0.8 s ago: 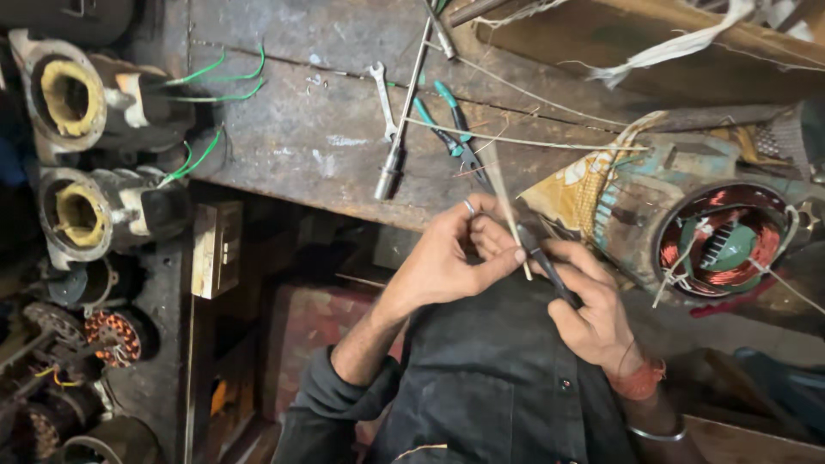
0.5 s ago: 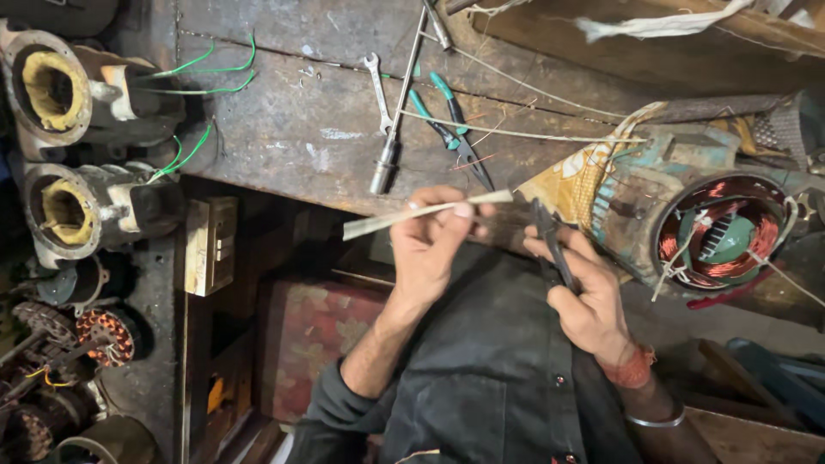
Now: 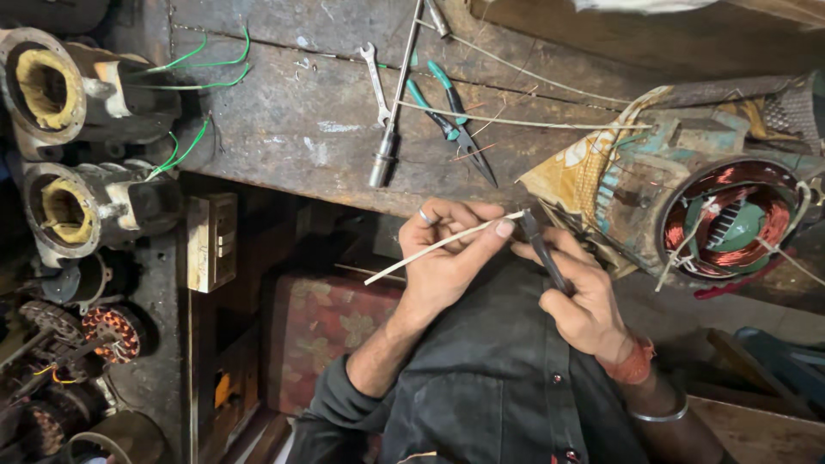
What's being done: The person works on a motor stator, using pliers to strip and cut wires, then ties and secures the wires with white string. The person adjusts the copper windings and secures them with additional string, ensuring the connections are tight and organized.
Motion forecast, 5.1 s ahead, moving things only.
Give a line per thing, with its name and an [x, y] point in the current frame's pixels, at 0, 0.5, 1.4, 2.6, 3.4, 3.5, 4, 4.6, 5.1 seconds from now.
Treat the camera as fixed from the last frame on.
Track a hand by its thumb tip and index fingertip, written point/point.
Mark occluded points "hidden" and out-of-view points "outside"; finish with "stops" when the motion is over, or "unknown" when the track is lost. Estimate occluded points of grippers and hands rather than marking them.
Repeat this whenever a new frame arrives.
black-handled cutting pliers: [543, 250] [547, 247] [541, 236] [546, 244] [552, 252] [541, 245] [575, 237] [622, 212] [604, 129]
cream insulation sleeve: [445, 244] [450, 247] [496, 173] [541, 207] [539, 213] [534, 210] [589, 204] [657, 185] [559, 71]
left hand: [497, 231]/[471, 226] [507, 231]/[481, 231] [480, 206]/[491, 200] [514, 227]/[515, 187] [508, 227]/[502, 206] [503, 225]/[496, 208] [554, 220]/[542, 207] [644, 196]/[637, 187] [575, 76]/[563, 57]
right hand: [551, 296]/[520, 247] [548, 269]/[526, 272] [548, 278]/[518, 246] [554, 286]/[524, 249] [557, 287]/[521, 260] [553, 287]/[515, 263] [564, 279]/[528, 262] [591, 252]/[577, 258] [571, 197]/[551, 197]

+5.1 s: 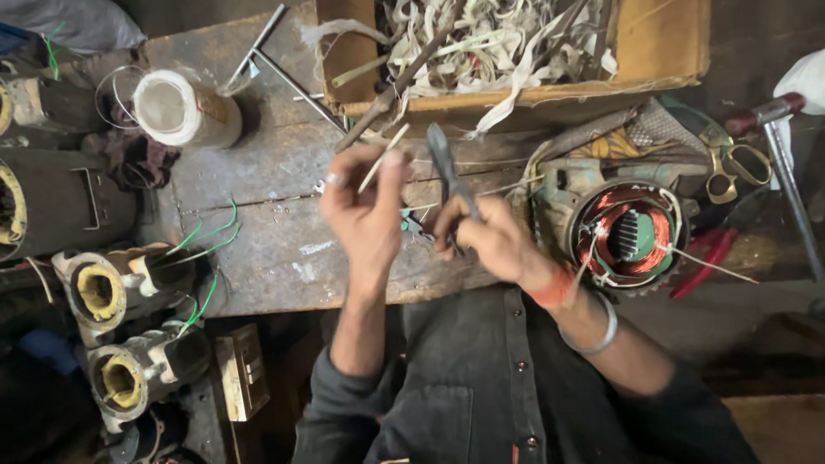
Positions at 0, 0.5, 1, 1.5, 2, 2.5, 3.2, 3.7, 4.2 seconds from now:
black-handled cutting pliers: [451, 180] [454, 238] stops
cream insulation sleeve: [383, 159] [445, 264] [524, 314] [652, 315] [730, 367] [779, 386] [677, 353] [640, 330] [605, 305]
left hand: [394, 158]/[383, 150] [445, 278]/[442, 254] [512, 324]/[511, 302] [586, 360]/[627, 329] [623, 354]/[599, 341] [612, 351]/[588, 341] [607, 335]/[611, 320] [592, 303]/[605, 284] [576, 279]/[586, 261]
right hand: [457, 235]/[441, 239] [472, 269]/[468, 240] [519, 325]/[519, 307] [640, 329]/[644, 303] [708, 380]/[710, 353] [745, 395]/[762, 363] [644, 348]/[663, 334] [607, 313]/[636, 309] [586, 293]/[602, 279]

